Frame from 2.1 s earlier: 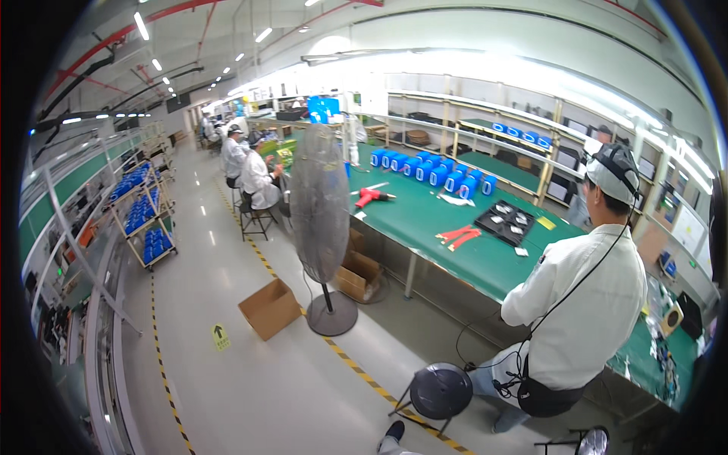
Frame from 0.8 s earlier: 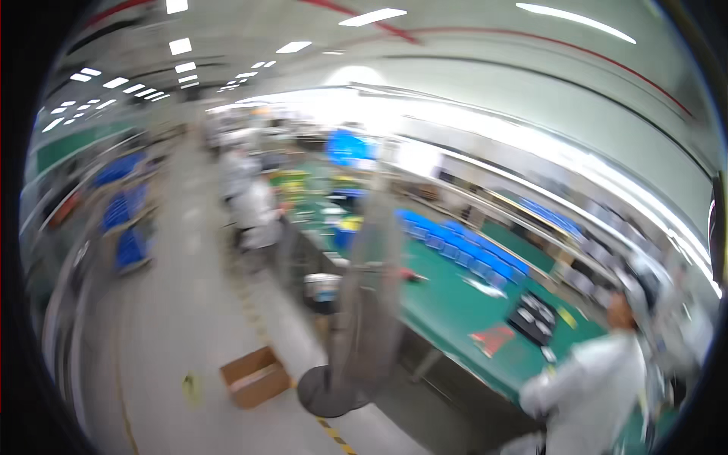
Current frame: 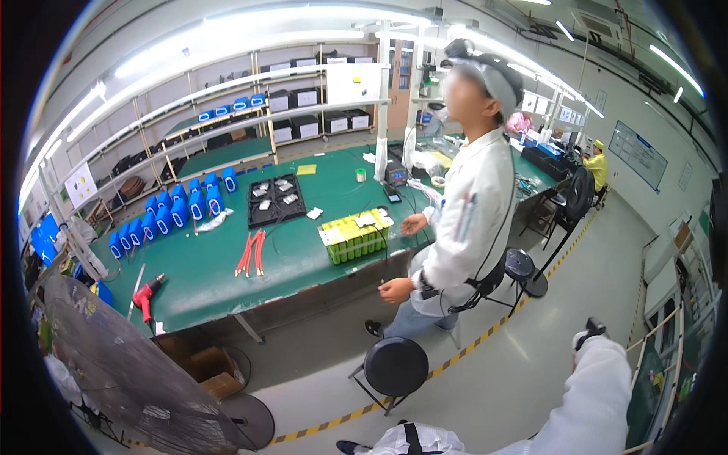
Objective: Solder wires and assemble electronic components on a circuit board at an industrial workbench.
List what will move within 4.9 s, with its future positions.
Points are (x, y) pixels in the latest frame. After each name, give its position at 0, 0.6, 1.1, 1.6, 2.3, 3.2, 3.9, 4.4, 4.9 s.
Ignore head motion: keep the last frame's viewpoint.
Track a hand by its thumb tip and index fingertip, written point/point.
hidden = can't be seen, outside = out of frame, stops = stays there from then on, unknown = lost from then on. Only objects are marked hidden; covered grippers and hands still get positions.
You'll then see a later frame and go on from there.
yellow-green battery pack: (355, 235) (355, 235) (355, 235) (355, 235) (355, 235) (352, 231) (355, 222) stops
left hand: outside outside (362, 414)/(360, 408) (306, 315)/(304, 306) (316, 279)/(315, 284) (326, 247)/(326, 259) (323, 226)/(328, 237) (318, 271)/(316, 271) (327, 237)/(323, 229)
right hand: (557, 363)/(561, 367) (549, 369)/(546, 358) (416, 390)/(402, 383) (367, 307)/(364, 301) (397, 246)/(402, 249) (378, 232)/(379, 233) (380, 246)/(385, 245) (412, 261)/(414, 262) (426, 316)/(426, 321)

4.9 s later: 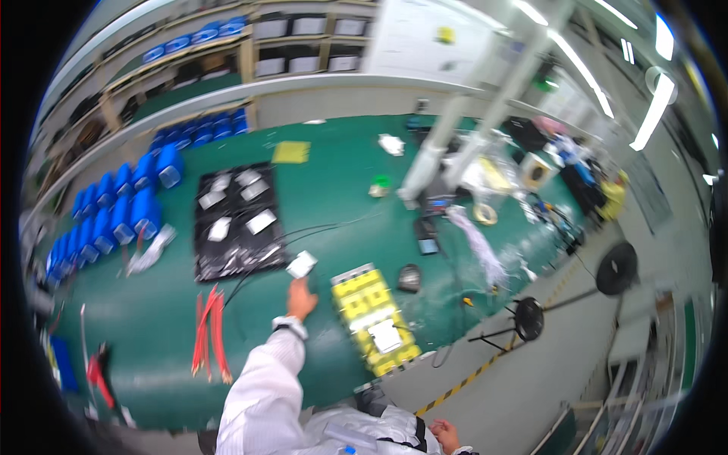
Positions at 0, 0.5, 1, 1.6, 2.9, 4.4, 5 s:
black plastic tray of modules: (239, 221) (239, 221) (239, 221) (233, 228) (207, 307) outside (298, 375)
small silver circuit module with black leads: (301, 265) (288, 265) (243, 228) (259, 234) (261, 307) (449, 446) (367, 376)
long black wire: hidden hidden hidden (301, 239) (300, 267) (272, 298) (248, 276)
left hand: (312, 295)/(304, 278) (289, 275)/(291, 278) (239, 230)/(240, 227) (236, 268)/(224, 268) (206, 375)/(192, 390) outside (283, 451)/outside
right hand: (437, 423)/(434, 421) (424, 417)/(423, 412) (424, 398)/(421, 394) (418, 430)/(419, 430) (471, 397)/(466, 398) (399, 343)/(384, 341) (386, 388)/(366, 385)

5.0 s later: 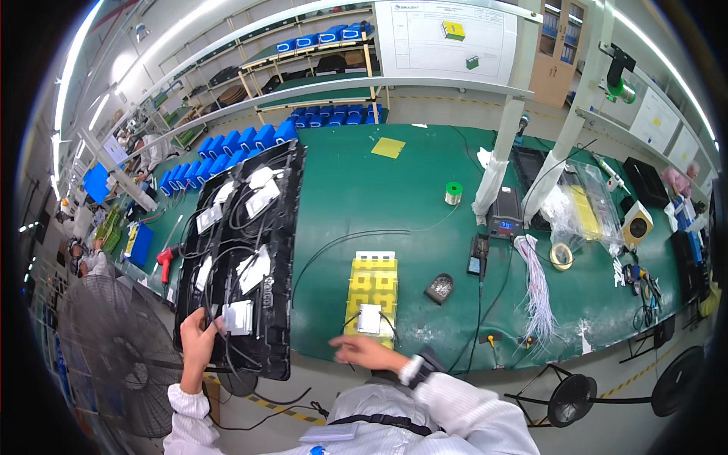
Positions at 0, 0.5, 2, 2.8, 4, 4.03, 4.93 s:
black plastic tray of modules: (241, 257) (437, 262) (580, 194) stops
small silver circuit module with black leads: (257, 271) (465, 290) (593, 204) stops
left hand: (220, 319)/(206, 329) (381, 320)/(354, 326) (575, 214)/(565, 210) (513, 380)/(509, 369) (370, 430)/(372, 429) (370, 430)/(371, 428) (398, 393)/(398, 392)
right hand: (340, 357)/(331, 345) (505, 407)/(497, 398) outside (537, 442)/(534, 439) (545, 282)/(547, 276) (540, 279)/(542, 273) (527, 271)/(528, 269)

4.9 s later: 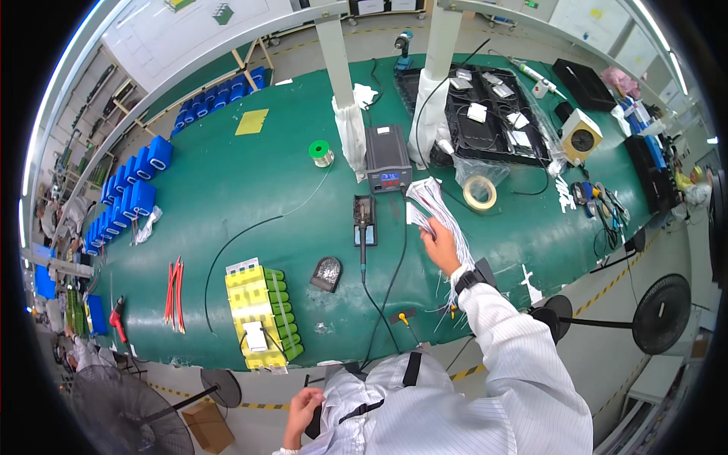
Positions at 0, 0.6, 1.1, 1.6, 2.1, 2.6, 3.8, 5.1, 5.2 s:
white wire harness with connector: (428, 226) (462, 401) (414, 448) (385, 450) outside (418, 444) (423, 452) (410, 427) (408, 427)
left hand: (319, 397)/(321, 394) (314, 408)/(318, 398) (390, 445)/(393, 429) (381, 446)/(384, 443) (373, 453)/(378, 448) (380, 442)/(374, 441) outside/(408, 449) (394, 447)/(398, 440) (394, 447)/(397, 440)
right hand: (426, 231)/(427, 227) (448, 401)/(445, 388) (415, 449)/(399, 447) (395, 454)/(399, 448) outside/(403, 454) outside/(463, 453) outside outside/(402, 445) outside/(402, 445)

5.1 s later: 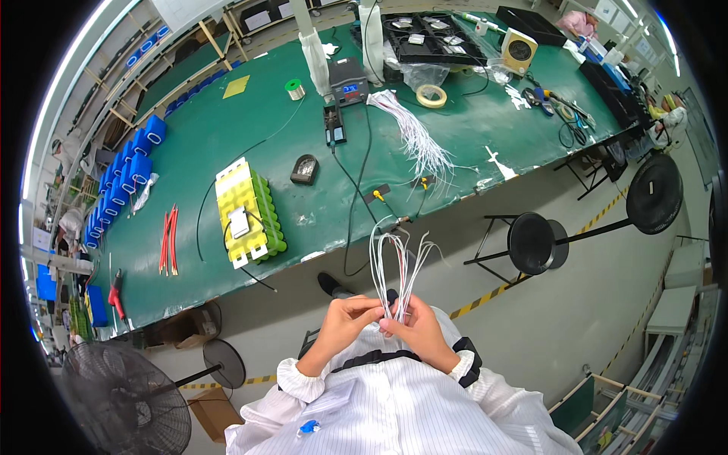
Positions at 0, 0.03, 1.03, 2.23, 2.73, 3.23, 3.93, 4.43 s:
white wire harness with connector: (395, 279) (393, 279) (379, 270) (369, 275) (370, 278) (372, 277) (393, 273) (383, 276)
left hand: (382, 312)/(385, 306) (381, 312)/(385, 306) (336, 292)/(355, 298) (360, 310)/(362, 304) (360, 309)/(364, 304) (360, 307)/(360, 308) (343, 287)/(347, 293) (308, 276)/(311, 272)
right hand: (386, 324)/(391, 310) (385, 323)/(391, 310) (376, 310)/(380, 299) (371, 308)/(374, 298) (370, 308)/(374, 300) (372, 308)/(376, 300) (388, 302)/(399, 292) (400, 301)/(410, 292)

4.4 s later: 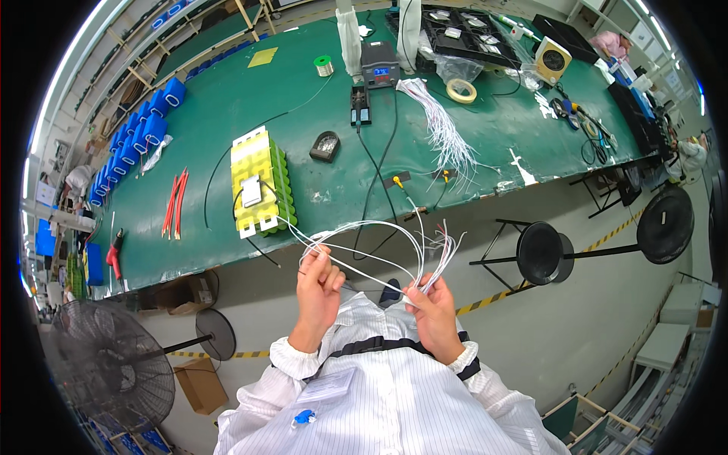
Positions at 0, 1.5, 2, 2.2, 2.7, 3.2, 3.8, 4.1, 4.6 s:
white wire harness with connector: (398, 264) (394, 273) (395, 271) (395, 270) (398, 269) (397, 268) (395, 267) (393, 267) (384, 283)
left hand: (321, 254)/(324, 251) (367, 291)/(371, 294) (375, 292)/(377, 292) (374, 289)/(375, 289) (375, 286)/(373, 285) (374, 290)/(374, 280) (369, 291)/(371, 289) (357, 295)/(364, 305) (338, 288)/(357, 295)
right hand: (412, 292)/(423, 283) (390, 311)/(393, 291) (389, 307)/(396, 292) (388, 304)/(394, 290) (388, 303)/(395, 287) (383, 305)/(387, 289) (388, 299)/(390, 286) (382, 302)/(386, 289) (376, 305)/(382, 293)

